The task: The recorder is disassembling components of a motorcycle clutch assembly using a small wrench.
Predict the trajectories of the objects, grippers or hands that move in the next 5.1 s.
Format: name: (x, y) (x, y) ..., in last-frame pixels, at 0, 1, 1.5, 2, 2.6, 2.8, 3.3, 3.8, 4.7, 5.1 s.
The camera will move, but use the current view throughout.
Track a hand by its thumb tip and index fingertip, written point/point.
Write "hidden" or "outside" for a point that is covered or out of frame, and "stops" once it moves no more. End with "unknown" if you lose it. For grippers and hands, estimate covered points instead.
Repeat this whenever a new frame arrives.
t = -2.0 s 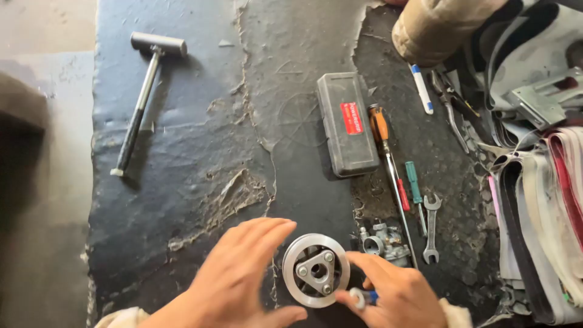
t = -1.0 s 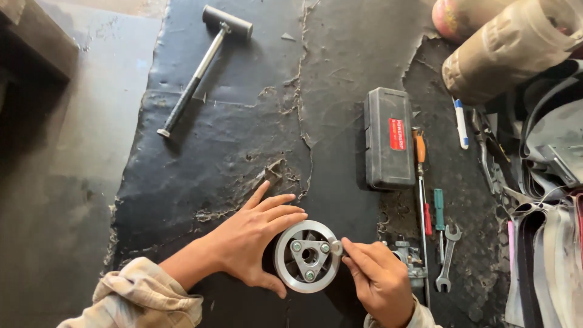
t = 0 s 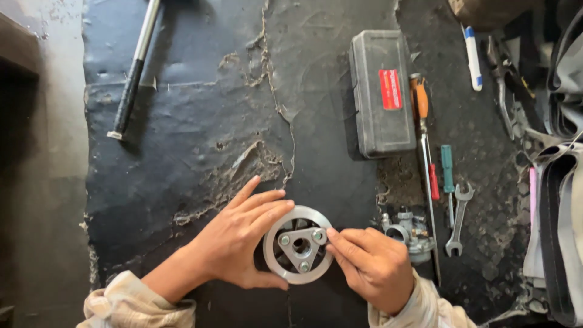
round silver clutch assembly: (300, 244) (299, 256) (293, 260) (302, 257) (303, 256) (303, 256) (301, 258) (298, 261) (290, 262) (283, 259)
small blue-handled wrench: (339, 245) (348, 254) (370, 227) (337, 255) (333, 251) (333, 242) (326, 223) (356, 208) (326, 262) (321, 229)
left hand: (282, 287)/(290, 204) (280, 297)/(294, 213) (279, 300)/(283, 219) (296, 307)/(284, 215) (297, 290)/(283, 220) (297, 288)/(282, 221) (295, 294)/(278, 223) (288, 293)/(284, 221) (277, 293)/(277, 223) (264, 288)/(277, 218)
right hand: (331, 249)/(329, 231) (333, 251)/(316, 222) (365, 238)/(343, 214) (332, 260)/(330, 240) (326, 258)/(321, 236) (340, 252)/(322, 225) (343, 221)/(323, 209) (360, 218)/(357, 196) (325, 271)/(326, 250) (345, 234)/(325, 212)

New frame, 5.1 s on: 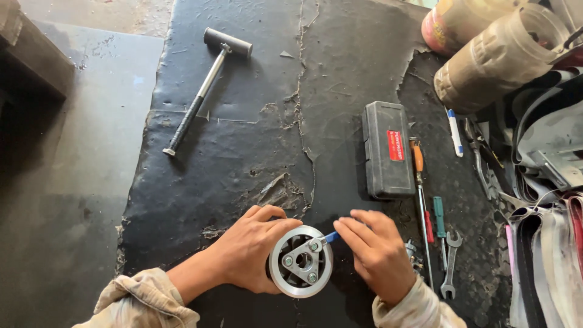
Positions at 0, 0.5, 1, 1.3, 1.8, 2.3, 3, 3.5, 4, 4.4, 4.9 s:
round silver clutch assembly: (302, 261) (300, 262) (304, 261) (304, 262) (303, 265) (303, 262) (306, 257) (305, 260) (300, 264) (296, 254) (298, 239)
small blue-handled wrench: (335, 235) (363, 222) (332, 270) (330, 268) (320, 224) (322, 202) (340, 262) (334, 263) (335, 229) (341, 185) (343, 248)
left hand: (282, 288)/(299, 223) (286, 288)/(296, 224) (293, 288)/(295, 222) (294, 289)/(294, 224) (292, 295)/(295, 227) (290, 291)/(296, 225) (297, 284)/(295, 220) (294, 288)/(292, 223) (288, 299)/(296, 226) (290, 287)/(290, 217) (304, 259)/(272, 192)
right hand: (354, 241)/(341, 219) (370, 238)/(369, 220) (335, 288)/(339, 268) (335, 286)/(339, 263) (334, 222)/(323, 202) (337, 200)/(322, 186) (355, 269)/(355, 261) (340, 273)/(343, 264) (357, 228)/(337, 212) (352, 187)/(342, 179) (340, 248)/(323, 245)

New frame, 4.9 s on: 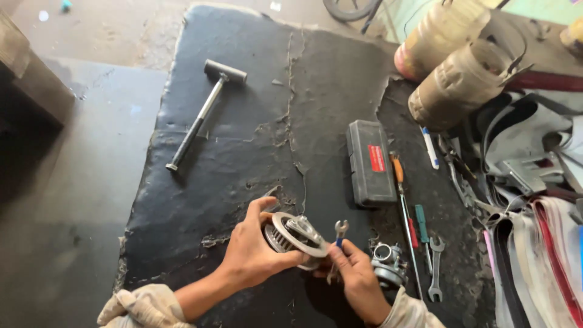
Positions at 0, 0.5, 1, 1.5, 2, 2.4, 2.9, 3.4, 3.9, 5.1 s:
round silver clutch assembly: (295, 239) (285, 239) (283, 240) (286, 242) (286, 242) (276, 236) (293, 261) (282, 246) (287, 250) (290, 253)
small blue-handled wrench: (337, 249) (325, 257) (321, 257) (324, 262) (320, 263) (321, 259) (324, 245) (339, 258) (325, 272) (329, 242)
left hand: (302, 255)/(270, 198) (302, 271)/(274, 202) (304, 267)/(271, 200) (306, 268)/(273, 206) (306, 266)/(274, 210) (301, 262)/(265, 202) (304, 295)/(293, 222) (303, 274)/(271, 206) (304, 277)/(280, 228) (303, 287)/(289, 215)
right hand: (334, 248)/(319, 248) (322, 261)/(313, 264) (334, 271)/(332, 257) (334, 281)/(336, 270) (330, 280)/(330, 273) (328, 270)/(331, 264) (328, 238)/(326, 226) (343, 261)/(351, 256) (325, 272)/(332, 268) (335, 243)/(339, 229)

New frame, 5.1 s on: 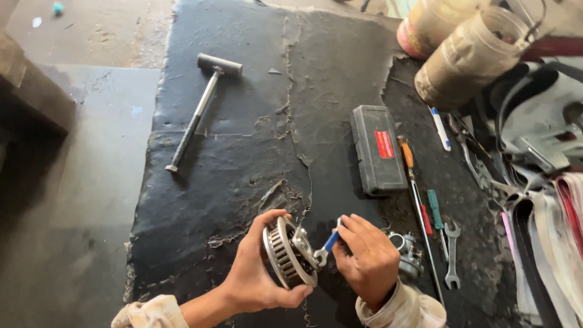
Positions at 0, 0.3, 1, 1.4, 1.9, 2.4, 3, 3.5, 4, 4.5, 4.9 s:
round silver clutch assembly: (291, 254) (288, 257) (282, 255) (289, 265) (279, 252) (300, 275) (288, 246) (296, 246) (299, 248) (292, 244) (289, 245)
small blue-handled wrench: (332, 240) (346, 232) (328, 268) (325, 277) (319, 251) (341, 245) (342, 267) (343, 278) (342, 279) (333, 278) (322, 241)
left hand: (305, 289)/(288, 214) (303, 296)/(286, 213) (299, 274)/(287, 251) (300, 278)/(310, 288) (302, 278)/(265, 217) (310, 317)/(305, 234) (300, 260)/(292, 233) (303, 250)/(321, 263) (305, 254)/(330, 269) (303, 250)/(301, 236) (309, 275)/(279, 204)
right hand: (338, 240)/(342, 225) (345, 229)/(347, 215) (330, 271)/(333, 262) (327, 282)/(329, 270) (319, 253)/(318, 237) (350, 228)/(346, 211) (348, 272)/(357, 270) (347, 281)/(356, 281) (347, 286)/(354, 287) (337, 286)/(342, 281) (325, 245)/(329, 232)

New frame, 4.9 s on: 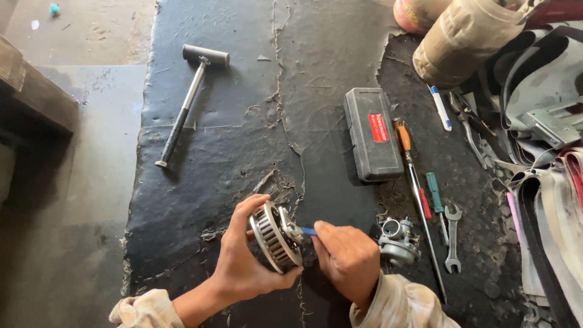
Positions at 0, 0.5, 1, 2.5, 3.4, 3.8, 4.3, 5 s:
round silver clutch assembly: (276, 237) (299, 290) (286, 261) (290, 262) (276, 245) (279, 240) (278, 230) (286, 258)
small blue-handled wrench: (312, 232) (318, 241) (329, 211) (318, 237) (332, 233) (331, 261) (326, 262) (314, 229)
left hand: (297, 267)/(263, 196) (276, 311)/(324, 268) (295, 303)/(285, 212) (294, 296)/(297, 222) (288, 282)/(273, 199) (294, 267)/(271, 209) (287, 236)/(297, 232) (281, 275)/(297, 220)
right hand: (316, 236)/(319, 223) (315, 220)/(322, 213) (342, 215)/(346, 207) (318, 235)/(320, 226) (344, 236)/(350, 235) (339, 265)/(348, 264) (330, 269)/(340, 268) (316, 228)/(318, 216)

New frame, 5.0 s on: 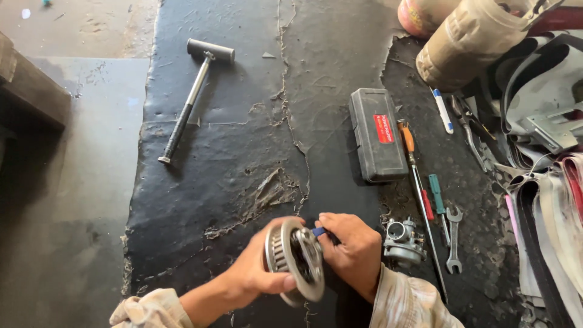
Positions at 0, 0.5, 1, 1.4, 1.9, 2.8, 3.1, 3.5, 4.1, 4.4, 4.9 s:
round silver clutch assembly: (293, 261) (296, 289) (292, 247) (295, 238) (297, 270) (278, 236) (281, 234) (288, 242) (289, 233) (283, 227) (299, 253)
small blue-handled wrench: (320, 231) (335, 212) (342, 254) (340, 262) (323, 235) (337, 259) (333, 262) (331, 262) (322, 258) (322, 252) (327, 243)
left hand: (290, 280)/(302, 222) (280, 259)/(328, 275) (307, 277)/(283, 207) (299, 250)/(303, 229) (294, 283)/(305, 232) (286, 255)/(272, 194) (300, 267)/(273, 192) (308, 274)/(281, 210) (311, 261)/(277, 204) (307, 252)/(269, 193) (288, 255)/(310, 220)
right hand: (321, 230)/(324, 218) (344, 208)/(348, 197) (355, 259)/(364, 263) (348, 268)/(357, 270) (331, 235)/(332, 221) (340, 264)/(349, 260) (336, 268)/(343, 264) (332, 268)/(338, 265) (325, 265)/(330, 258) (325, 260)/(329, 250) (329, 233)/(333, 220)

